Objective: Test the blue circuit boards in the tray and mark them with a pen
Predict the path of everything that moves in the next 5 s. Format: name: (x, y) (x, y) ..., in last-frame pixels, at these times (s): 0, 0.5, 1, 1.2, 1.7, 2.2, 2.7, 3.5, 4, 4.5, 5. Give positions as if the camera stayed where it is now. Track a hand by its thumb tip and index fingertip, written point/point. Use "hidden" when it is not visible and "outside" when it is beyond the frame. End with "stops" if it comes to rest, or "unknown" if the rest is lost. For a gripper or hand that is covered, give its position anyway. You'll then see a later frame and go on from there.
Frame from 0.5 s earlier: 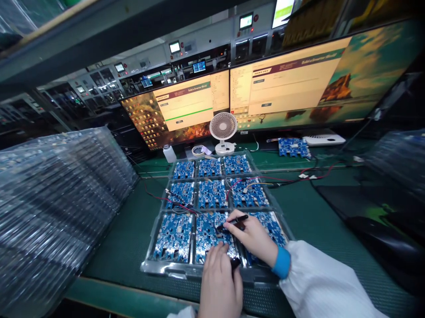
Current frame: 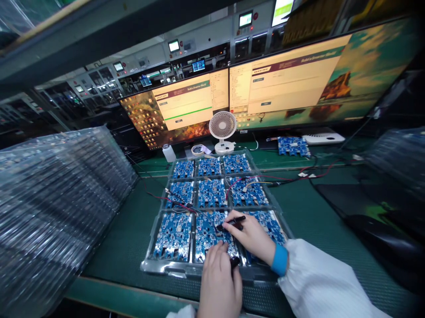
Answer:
black marker pen: (231, 223) (248, 221) (256, 242) (274, 258) (353, 218) (339, 222) (302, 227) (298, 229) (290, 230) (311, 221) (317, 229)
black pen cap: (234, 262) (215, 246) (233, 261) (248, 277) (308, 206) (301, 202) (296, 199) (290, 202) (283, 204) (311, 192) (302, 194)
yellow test cable with white connector: (258, 183) (258, 183) (258, 183) (258, 183) (258, 183) (258, 183) (258, 183) (258, 183) (253, 183) (284, 209) (293, 230)
red and black power cable: (269, 179) (269, 179) (269, 179) (269, 179) (269, 179) (269, 179) (269, 179) (269, 179) (265, 183) (274, 209) (274, 209)
red and black test lead bundle: (178, 204) (178, 204) (178, 204) (178, 204) (178, 203) (183, 203) (187, 197) (193, 180) (189, 183) stops
left hand: (230, 267)/(231, 250) (218, 249)/(221, 249) (236, 266)/(237, 265) (255, 279)/(256, 275) (195, 214)/(197, 210) (206, 218)/(207, 220) (210, 216)/(212, 217) (225, 190)/(225, 193) (236, 193)/(236, 188) (266, 221)/(265, 219) (270, 235)/(263, 239)
right hand: (224, 223)/(225, 226) (239, 219)/(241, 224) (248, 254)/(248, 249) (267, 273)/(263, 269) (337, 212)/(327, 211) (322, 216)/(309, 214) (291, 236)/(289, 226) (287, 244)/(290, 229) (281, 246)/(281, 229) (296, 229)/(297, 218) (302, 230)/(302, 226)

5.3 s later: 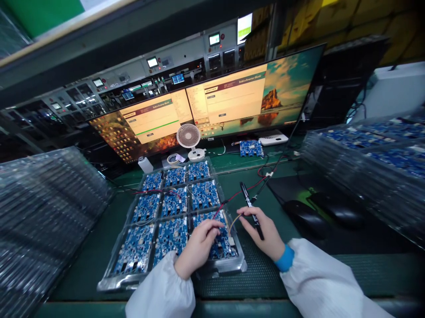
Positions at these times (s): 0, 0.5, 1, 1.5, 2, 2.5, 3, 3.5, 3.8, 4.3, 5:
black marker pen: (254, 216) (248, 225) (237, 223) (239, 220) (241, 221) (243, 219) (252, 215) (252, 221) (237, 248) stops
black pen cap: (244, 190) (235, 197) (234, 198) (235, 196) (238, 197) (239, 197) (250, 194) (248, 193) (221, 218) (220, 219) (218, 221)
yellow test cable with white connector: (234, 222) (221, 206) (223, 212) (225, 211) (226, 210) (229, 211) (233, 211) (230, 207) stops
red and black power cable: (227, 202) (222, 200) (222, 200) (224, 197) (225, 197) (225, 196) (225, 196) (218, 198) (219, 196) stops
left hand: (218, 229)/(222, 224) (213, 223)/(216, 225) (216, 227)/(218, 229) (220, 225)/(222, 228) (221, 226)/(223, 229) (222, 226)/(224, 229) (215, 224)/(220, 219) (194, 215)/(200, 215) (197, 212)/(201, 211) (198, 213)/(203, 212) (184, 200)/(182, 200)
right hand: (243, 219)/(244, 216) (239, 230)/(237, 226) (236, 234)/(230, 219) (237, 231)/(231, 216) (239, 231)/(234, 217) (240, 229)/(236, 215) (243, 221)/(245, 211) (244, 224)/(243, 220) (235, 247)/(230, 250) (234, 251)/(228, 253) (234, 253)/(228, 255)

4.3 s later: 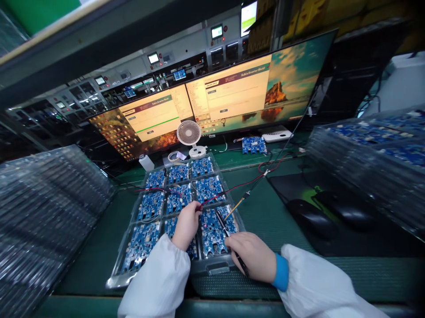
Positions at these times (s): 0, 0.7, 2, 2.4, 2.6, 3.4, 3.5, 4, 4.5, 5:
black marker pen: (234, 247) (234, 249) (244, 219) (241, 220) (241, 219) (238, 219) stops
black pen cap: (220, 218) (218, 220) (243, 196) stops
red and black test lead bundle: (156, 190) (156, 189) (164, 182) (164, 180) (165, 180) (163, 182) (162, 182) (162, 183) (161, 184) (159, 186)
left hand: (198, 212)/(203, 210) (184, 198)/(182, 198) (200, 187)/(199, 191) (203, 183)/(202, 183) (207, 186)/(207, 186) (205, 189)/(206, 192) (205, 189)/(207, 192) (206, 192)/(206, 194) (193, 194)/(198, 192) (197, 228)/(197, 209)
right hand: (234, 250)/(228, 252) (234, 252)/(228, 255) (239, 224)/(238, 216) (237, 227)/(236, 218) (237, 227)/(236, 218) (233, 227)/(232, 219) stops

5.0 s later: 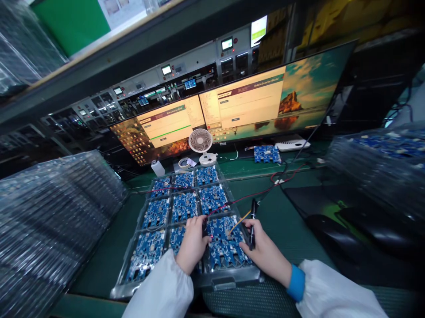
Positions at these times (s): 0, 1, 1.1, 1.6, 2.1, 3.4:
left hand: (208, 238)/(208, 217) (197, 187)/(196, 186) (198, 188)/(198, 187) (196, 190)/(195, 193) (197, 191)/(196, 195) (216, 198)/(216, 200)

